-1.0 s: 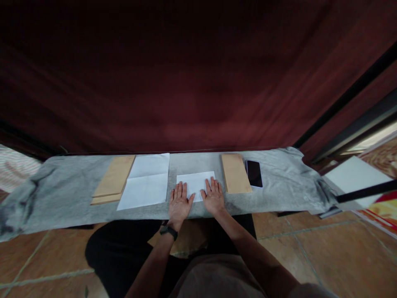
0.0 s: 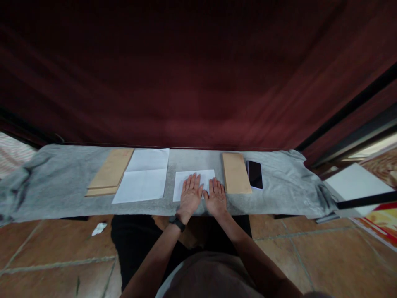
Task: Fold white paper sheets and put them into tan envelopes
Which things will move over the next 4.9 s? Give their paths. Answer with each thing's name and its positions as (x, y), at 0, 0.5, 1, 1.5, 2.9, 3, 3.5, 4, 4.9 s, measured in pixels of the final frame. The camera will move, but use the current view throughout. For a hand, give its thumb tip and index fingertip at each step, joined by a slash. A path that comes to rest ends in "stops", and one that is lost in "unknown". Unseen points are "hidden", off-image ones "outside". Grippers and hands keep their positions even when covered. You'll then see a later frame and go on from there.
left hand: (200, 188)/(197, 177) (189, 193)/(186, 182) (190, 194)/(186, 182) (190, 197)/(186, 184) (185, 206)/(193, 194) (185, 205)/(193, 194) (185, 209)/(191, 204) (184, 206)/(188, 204) (186, 185)/(186, 188)
right hand: (206, 192)/(211, 181) (205, 190)/(210, 180) (200, 179)/(201, 171) (205, 175)/(204, 173) (188, 181)/(184, 175) (191, 175)/(188, 169) (219, 207)/(206, 197) (215, 205)/(208, 202) (212, 188)/(215, 180)

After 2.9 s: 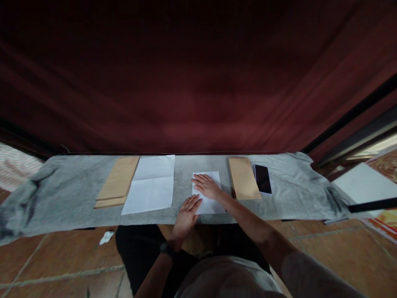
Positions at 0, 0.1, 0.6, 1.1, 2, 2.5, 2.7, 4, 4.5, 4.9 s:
left hand: (194, 213)/(202, 201) (195, 213)/(202, 201) (196, 218)/(201, 212) (194, 214)/(198, 212) (195, 192)/(194, 195) (195, 192)/(193, 193) (195, 192)/(193, 193) (196, 192)/(193, 193) (192, 192)/(193, 194) (185, 191)/(187, 195)
right hand: (196, 188)/(192, 182) (199, 181)/(195, 176) (229, 214)/(216, 204) (225, 212)/(218, 209) (221, 194)/(223, 186) (218, 195)/(221, 187) (210, 200)/(210, 189) (205, 213)/(204, 200) (217, 200)/(221, 186) (227, 190)/(223, 183)

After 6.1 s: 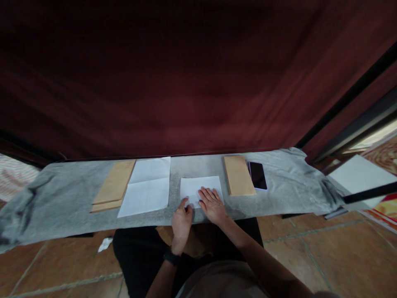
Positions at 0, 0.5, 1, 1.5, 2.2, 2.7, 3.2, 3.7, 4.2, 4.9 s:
left hand: (189, 207)/(186, 201) (209, 195)/(209, 187) (201, 193)/(199, 182) (200, 199)/(202, 189) (198, 201)/(195, 189) (194, 204)/(190, 191) (208, 197)/(207, 185) (205, 201)/(205, 189) (205, 217)/(204, 205) (203, 219)/(204, 203)
right hand: (200, 203)/(198, 193) (204, 205)/(200, 196) (209, 202)/(203, 195) (199, 189)/(198, 181) (206, 192)/(209, 181) (209, 207)/(210, 194) (210, 208)/(211, 195) (210, 207)/(211, 195) (199, 201)/(196, 193) (206, 201)/(205, 190)

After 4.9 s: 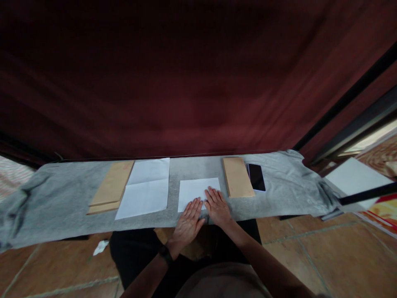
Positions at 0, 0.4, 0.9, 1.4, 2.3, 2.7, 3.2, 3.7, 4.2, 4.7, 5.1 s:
left hand: (203, 220)/(204, 204) (192, 218)/(186, 201) (206, 215)/(205, 199) (204, 210)/(201, 198) (197, 203)/(200, 194) (211, 200)/(214, 191) (194, 225)/(198, 207) (189, 213)/(191, 211) (188, 198)/(188, 200) (188, 195)/(186, 195) (189, 193)/(186, 193)
right hand: (206, 202)/(205, 191) (213, 211)/(216, 196) (216, 206)/(216, 194) (217, 192)/(220, 188) (216, 217)/(207, 214) (217, 219)/(209, 213) (220, 217)/(212, 212) (218, 210)/(215, 210) (214, 195)/(216, 195) (212, 191)/(216, 189) (210, 191)/(212, 185)

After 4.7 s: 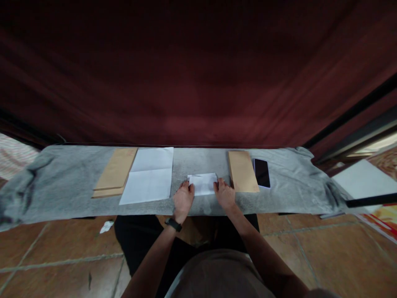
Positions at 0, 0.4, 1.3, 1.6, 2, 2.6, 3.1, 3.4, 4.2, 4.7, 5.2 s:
left hand: (191, 186)/(189, 186) (192, 184)/(189, 184) (195, 186)/(193, 180) (212, 197)/(206, 183) (207, 199)/(200, 186) (203, 198)/(199, 186) (217, 190)/(219, 180) (214, 184)/(216, 174) (206, 195)/(205, 182) (205, 197)/(207, 185) (202, 203)/(202, 189)
right hand: (216, 184)/(219, 182) (214, 184)/(216, 178) (206, 195)/(204, 184) (208, 196)/(204, 184) (211, 191)/(210, 181) (212, 205)/(209, 194) (212, 205)/(209, 196) (212, 205)/(209, 195) (212, 186)/(210, 177) (210, 200)/(208, 187) (213, 200)/(212, 188)

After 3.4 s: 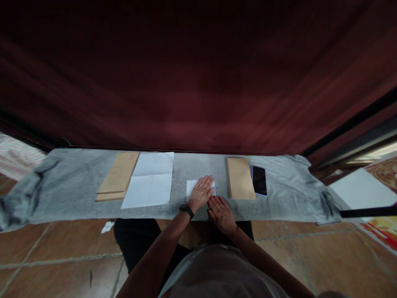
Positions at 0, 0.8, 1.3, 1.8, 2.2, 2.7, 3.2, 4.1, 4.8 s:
folded white paper sheet: (201, 190) (200, 190) (201, 190) (201, 190) (200, 190) (200, 189) (206, 175) (206, 192) (207, 191)
left hand: (212, 191)/(214, 180) (204, 201)/(203, 188) (203, 203)/(205, 191) (199, 209)/(200, 196) (197, 212)/(198, 199) (188, 203)/(199, 197) (191, 185)/(180, 178) (194, 191)/(193, 182) (205, 212)/(201, 197)
right hand: (210, 211)/(207, 201) (210, 193)/(209, 183) (208, 206)/(207, 193) (211, 207)/(210, 194) (212, 208)/(209, 198) (206, 202)/(205, 193) (212, 185)/(207, 185) (209, 210)/(207, 198) (210, 210)/(210, 197)

